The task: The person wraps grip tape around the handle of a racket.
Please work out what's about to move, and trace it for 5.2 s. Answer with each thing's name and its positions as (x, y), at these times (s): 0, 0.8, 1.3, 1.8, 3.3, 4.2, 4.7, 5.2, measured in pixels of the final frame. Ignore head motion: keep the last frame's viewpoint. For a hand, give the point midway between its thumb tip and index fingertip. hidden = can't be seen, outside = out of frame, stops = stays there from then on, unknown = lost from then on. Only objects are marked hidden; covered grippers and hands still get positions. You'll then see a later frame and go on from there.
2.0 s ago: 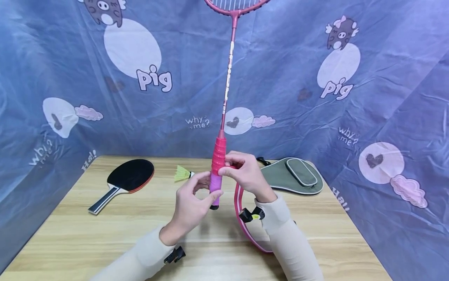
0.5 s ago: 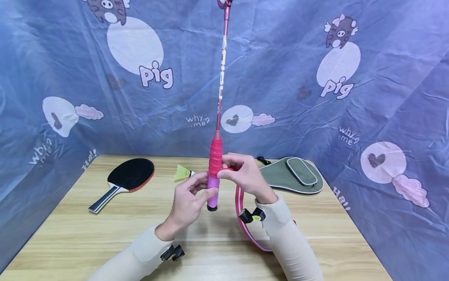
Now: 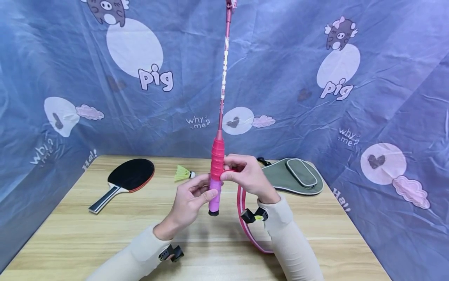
pink badminton racket: (220, 128) (225, 131) (227, 131) (232, 125) (216, 123) (224, 123) (224, 127) (227, 121)
left hand: (221, 185) (226, 193) (225, 195) (218, 180) (218, 181) (223, 187) (223, 191) (220, 181)

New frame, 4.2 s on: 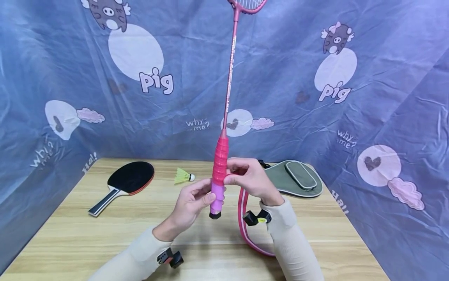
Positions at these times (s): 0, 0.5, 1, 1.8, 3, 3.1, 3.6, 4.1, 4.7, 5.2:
pink badminton racket: (224, 127) (224, 131) (227, 125) (222, 121) (215, 120) (215, 119) (221, 118) (222, 118) (229, 119) (222, 114)
red grip tape: (243, 206) (241, 205) (246, 207) (239, 204) (240, 204) (241, 204) (239, 204) (238, 204) (235, 204) (234, 199)
left hand: (223, 191) (224, 195) (220, 184) (215, 181) (218, 185) (218, 185) (219, 185) (223, 189) (224, 192) (217, 182)
right hand: (224, 178) (225, 181) (226, 173) (217, 167) (220, 166) (221, 166) (222, 169) (224, 173) (225, 176) (222, 164)

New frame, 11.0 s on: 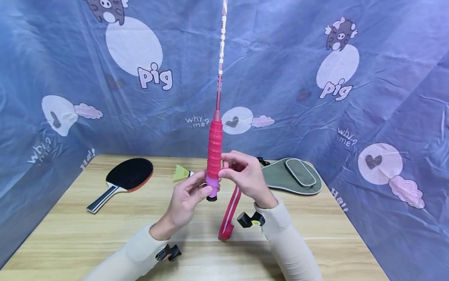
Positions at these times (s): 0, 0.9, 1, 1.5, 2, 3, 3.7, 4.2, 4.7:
pink badminton racket: (218, 109) (228, 112) (228, 112) (214, 111) (222, 110) (228, 110) (227, 110) (228, 106) (225, 105)
left hand: (216, 181) (214, 177) (213, 178) (216, 183) (217, 184) (221, 188) (220, 192) (217, 182) (213, 179)
right hand: (220, 166) (220, 166) (219, 165) (216, 166) (220, 169) (223, 177) (221, 178) (220, 165) (216, 164)

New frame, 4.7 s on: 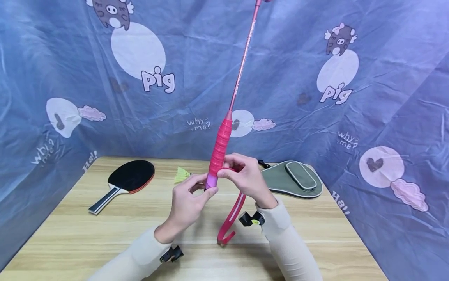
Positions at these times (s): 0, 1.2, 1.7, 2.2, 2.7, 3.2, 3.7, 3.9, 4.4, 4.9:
red grip tape: (241, 198) (243, 203) (235, 196) (233, 198) (230, 201) (236, 191) (235, 197) (236, 198) (231, 190) (232, 191)
left hand: (219, 184) (227, 195) (222, 193) (220, 199) (217, 202) (220, 186) (220, 186) (220, 185) (216, 182) (216, 185)
right hand: (221, 169) (228, 182) (223, 178) (220, 182) (217, 186) (223, 171) (219, 170) stops

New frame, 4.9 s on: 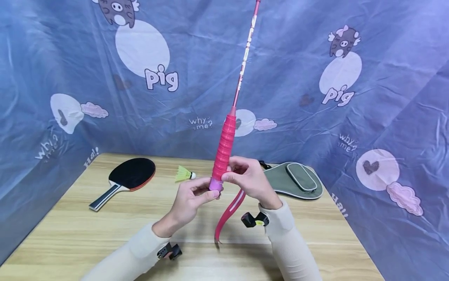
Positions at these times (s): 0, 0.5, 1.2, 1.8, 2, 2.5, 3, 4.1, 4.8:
pink badminton racket: (234, 106) (228, 103) (230, 107) (236, 105) (235, 103) (233, 102) (227, 99) (225, 100) (221, 100)
red grip tape: (240, 197) (240, 195) (240, 201) (240, 199) (237, 198) (226, 192) stops
left hand: (223, 191) (224, 193) (227, 204) (225, 195) (219, 189) (211, 179) (211, 176) (214, 183) (216, 191)
right hand: (224, 174) (223, 174) (227, 183) (228, 178) (225, 172) (215, 167) (213, 164) (215, 172) (215, 176)

